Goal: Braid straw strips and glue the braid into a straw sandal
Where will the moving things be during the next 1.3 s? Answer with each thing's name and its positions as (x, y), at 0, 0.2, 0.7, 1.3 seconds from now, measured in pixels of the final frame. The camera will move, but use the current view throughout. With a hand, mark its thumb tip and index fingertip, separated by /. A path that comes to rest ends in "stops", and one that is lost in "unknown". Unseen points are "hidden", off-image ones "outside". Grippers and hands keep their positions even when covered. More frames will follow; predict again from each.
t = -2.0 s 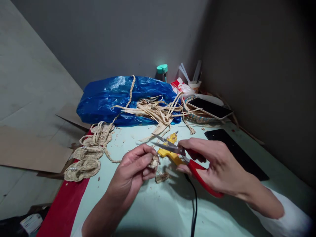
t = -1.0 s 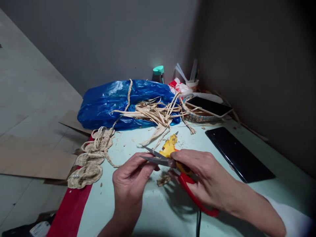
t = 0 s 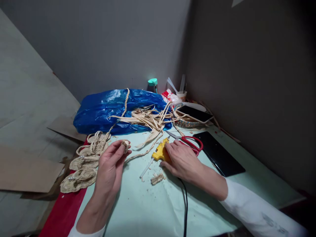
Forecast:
yellow hot glue gun: (162, 152) (159, 153) (165, 140) (164, 143)
small braided straw piece: (125, 145) (125, 146) (128, 148) (136, 150)
left hand: (127, 143)/(125, 142) (127, 144)/(125, 141) (128, 145)/(128, 143) (135, 146)/(135, 146)
right hand: (164, 159)/(169, 154) (166, 159)/(165, 149) (185, 138)/(173, 141) (180, 157)/(168, 155)

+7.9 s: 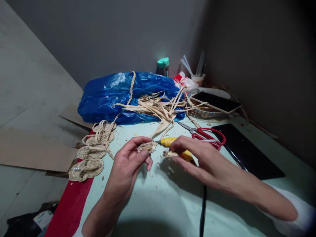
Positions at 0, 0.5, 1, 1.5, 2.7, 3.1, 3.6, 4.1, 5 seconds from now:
small braided straw piece: (147, 147) (154, 154) (157, 155) (157, 155) (156, 156) (157, 159) (159, 149) (168, 136) (184, 139)
small braided straw piece: (170, 154) (179, 150) (179, 153) (178, 157) (174, 159) (176, 162) (176, 148) (181, 136) (192, 155)
left hand: (151, 150)/(150, 142) (157, 154)/(157, 149) (161, 156)/(159, 150) (161, 156)/(159, 150) (165, 157)/(160, 152) (168, 159)/(161, 155) (165, 149)/(160, 136) (177, 132)/(173, 132) (191, 132)/(192, 123)
right hand: (173, 161)/(171, 160) (182, 155)/(176, 148) (179, 158)/(179, 151) (178, 160)/(180, 156) (172, 162)/(172, 158) (173, 165)/(174, 162) (174, 152)/(174, 149) (188, 133)/(185, 139) (187, 142)/(181, 154)

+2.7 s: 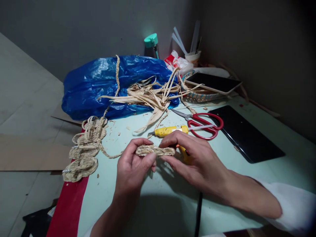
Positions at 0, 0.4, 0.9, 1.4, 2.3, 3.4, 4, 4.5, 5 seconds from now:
small braided straw piece: (146, 151) (148, 153) (148, 142) (156, 127) (174, 129) (163, 132) (158, 147) (171, 144) (168, 148)
small braided straw piece: (165, 151) (168, 155) (168, 140) (172, 126) (184, 147) (172, 154) (153, 176) (150, 153) (151, 152)
left hand: (155, 150)/(151, 145) (159, 153)/(152, 149) (154, 143)/(149, 128) (165, 122)/(163, 122) (181, 120)/(183, 109) (168, 137)/(168, 140) (159, 151)/(166, 149) (141, 140)/(156, 141) (150, 148)/(154, 161)
right hand: (163, 156)/(163, 152) (164, 158)/(165, 156) (165, 145)/(165, 141) (179, 122)/(177, 129) (177, 133)/(172, 147) (219, 101)/(214, 106) (181, 132)/(174, 123) (168, 153)/(161, 142) (166, 156)/(158, 143)

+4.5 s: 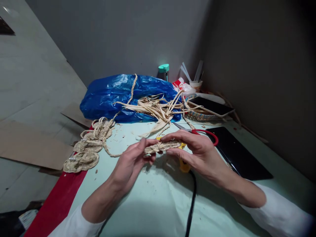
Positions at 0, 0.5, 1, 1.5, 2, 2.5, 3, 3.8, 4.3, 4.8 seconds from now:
small braided straw piece: (170, 145) (168, 148) (170, 153) (168, 150) (152, 136) (131, 125) (151, 129) (157, 151) (160, 156) (163, 160)
small braided straw piece: (152, 149) (153, 150) (155, 154) (152, 153) (141, 144) (126, 139) (143, 144) (165, 173) (168, 178) (165, 183)
left hand: (147, 138)/(158, 142) (152, 147)/(154, 160) (155, 151)/(153, 164) (150, 147)/(150, 162) (141, 139)/(144, 153) (126, 134)/(126, 143) (142, 143)/(147, 145) (160, 150)/(159, 152) (163, 154)/(166, 148) (165, 157)/(168, 148)
right hand: (167, 151)/(162, 142) (165, 154)/(160, 143) (164, 159)/(160, 149) (162, 159)/(158, 134) (198, 113)/(199, 130) (205, 110)/(205, 109) (168, 134)/(166, 134) (164, 152)/(178, 165) (165, 150)/(154, 146) (166, 149)/(170, 160)

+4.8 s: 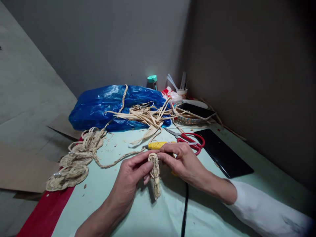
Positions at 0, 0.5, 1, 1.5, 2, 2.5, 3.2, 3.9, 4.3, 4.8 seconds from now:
small braided straw piece: (154, 165) (141, 153) (154, 158) (168, 134) (161, 146) (157, 150) (156, 153) (154, 153) (157, 159) (152, 173)
small braided straw piece: (157, 188) (148, 172) (157, 180) (167, 150) (159, 167) (155, 170) (155, 174) (147, 171) (148, 170) (146, 164)
left hand: (155, 161)/(158, 152) (142, 149)/(144, 147) (149, 151)/(148, 149) (132, 145)/(127, 150) (146, 154)/(146, 160) (144, 153)/(145, 160) (146, 155)/(138, 170) (152, 158)/(157, 163) (154, 164)/(155, 173) (153, 171)/(153, 185)
right hand: (157, 153)/(160, 164) (165, 137)/(159, 133) (155, 151)/(150, 148) (172, 130)/(168, 126) (164, 140)/(161, 135) (160, 146)/(157, 140) (159, 149)/(156, 143) (157, 151)/(157, 144) (151, 168)/(147, 152) (152, 178)/(153, 180)

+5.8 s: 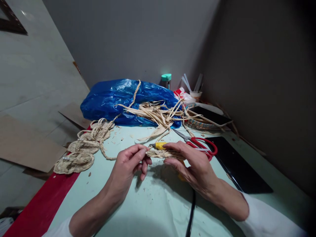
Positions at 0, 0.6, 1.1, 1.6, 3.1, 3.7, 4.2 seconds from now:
small braided straw piece: (171, 155) (171, 159) (172, 159) (168, 164) hidden hidden hidden
small braided straw piece: (154, 153) (156, 159) (156, 158) (152, 161) hidden hidden hidden
left hand: (149, 148)/(151, 152) (152, 155)/(156, 155) (153, 154)/(158, 154) (160, 159)/(161, 166) unknown
right hand: (166, 161)/(165, 149) (167, 162)/(167, 156) (166, 162)/(167, 156) (165, 170)/(163, 163) unknown

